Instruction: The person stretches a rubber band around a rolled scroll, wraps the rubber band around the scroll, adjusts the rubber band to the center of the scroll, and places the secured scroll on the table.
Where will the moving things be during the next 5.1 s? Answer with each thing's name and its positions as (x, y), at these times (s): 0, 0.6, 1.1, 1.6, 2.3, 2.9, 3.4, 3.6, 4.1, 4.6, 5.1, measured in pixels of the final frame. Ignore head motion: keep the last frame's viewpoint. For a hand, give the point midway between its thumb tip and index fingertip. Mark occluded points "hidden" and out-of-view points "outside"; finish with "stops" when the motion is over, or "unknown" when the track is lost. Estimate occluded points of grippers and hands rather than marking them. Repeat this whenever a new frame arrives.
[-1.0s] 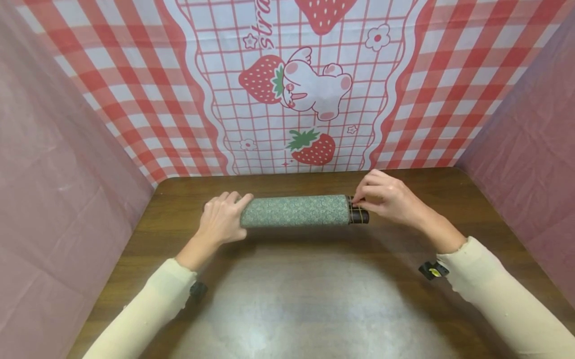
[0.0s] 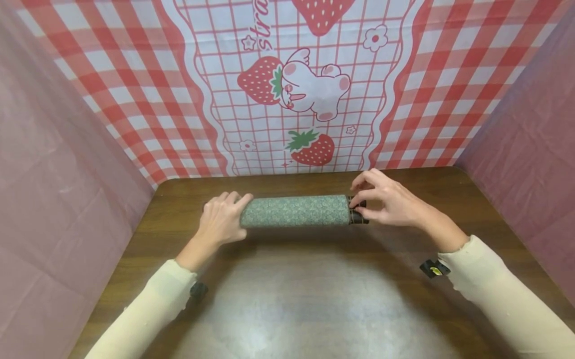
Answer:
thin yellow rubber band: (355, 210) (356, 213) (358, 209) (358, 208) (351, 203) (355, 204) (360, 212) (362, 213) (366, 211) (368, 209) (362, 200)
left hand: (252, 209) (252, 208) (255, 208) (254, 209) (251, 207) (254, 209) (260, 210) (261, 210) (264, 211) (257, 213) (253, 213)

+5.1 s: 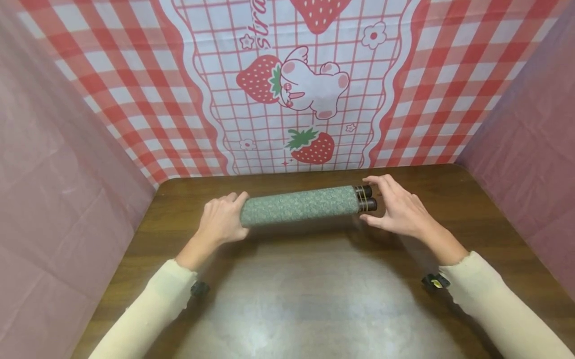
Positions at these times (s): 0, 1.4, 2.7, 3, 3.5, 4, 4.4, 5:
thin yellow rubber band: (362, 198) (364, 205) (363, 199) (362, 196) (362, 196) (363, 194) (364, 187) (364, 187)

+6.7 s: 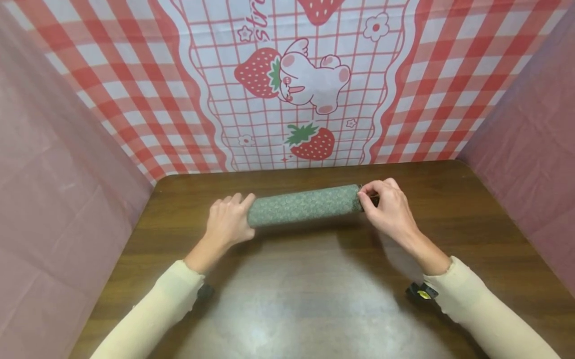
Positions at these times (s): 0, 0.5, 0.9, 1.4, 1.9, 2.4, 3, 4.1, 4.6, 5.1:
right hand: (365, 194) (361, 195) (372, 192) (372, 194) (369, 195) (374, 188) (375, 185) (371, 197) stops

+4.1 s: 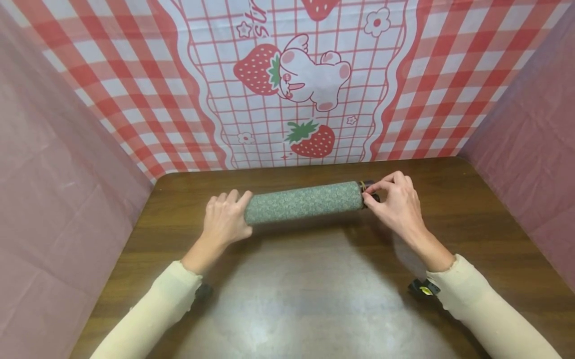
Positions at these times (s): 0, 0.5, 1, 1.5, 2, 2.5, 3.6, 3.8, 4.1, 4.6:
right hand: (371, 195) (369, 198) (368, 197) (368, 197) (364, 200) (362, 203) (366, 199) (367, 199) (370, 198) (376, 191)

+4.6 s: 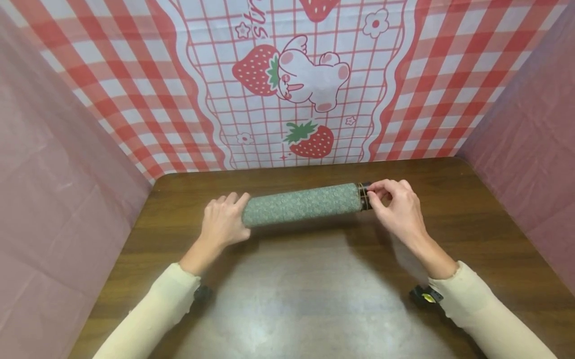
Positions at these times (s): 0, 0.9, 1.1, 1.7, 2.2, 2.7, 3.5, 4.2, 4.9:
green patterned rolled scroll: (291, 205) (294, 213) (293, 215) (296, 221) (295, 221) (292, 219) (291, 223) stops
thin yellow rubber band: (364, 196) (365, 207) (366, 216) (369, 226) (369, 226) (369, 219) (371, 227) (375, 230) (373, 233)
right hand: (375, 192) (367, 199) (367, 206) (371, 214) (370, 213) (370, 207) stops

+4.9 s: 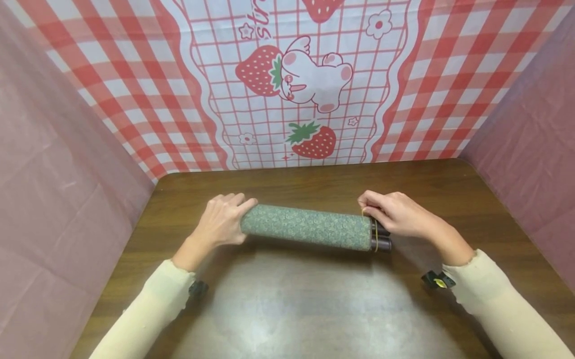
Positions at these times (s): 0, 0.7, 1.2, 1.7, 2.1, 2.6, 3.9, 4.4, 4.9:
green patterned rolled scroll: (296, 224) (294, 224) (294, 222) (288, 209) (289, 209) (291, 211) (287, 201) stops
thin yellow rubber band: (376, 233) (374, 232) (373, 229) (362, 201) (362, 199) (360, 201) (354, 190) stops
right hand: (369, 210) (367, 212) (369, 210) (373, 194) (374, 196) (369, 206) (366, 206) (362, 212) (357, 214)

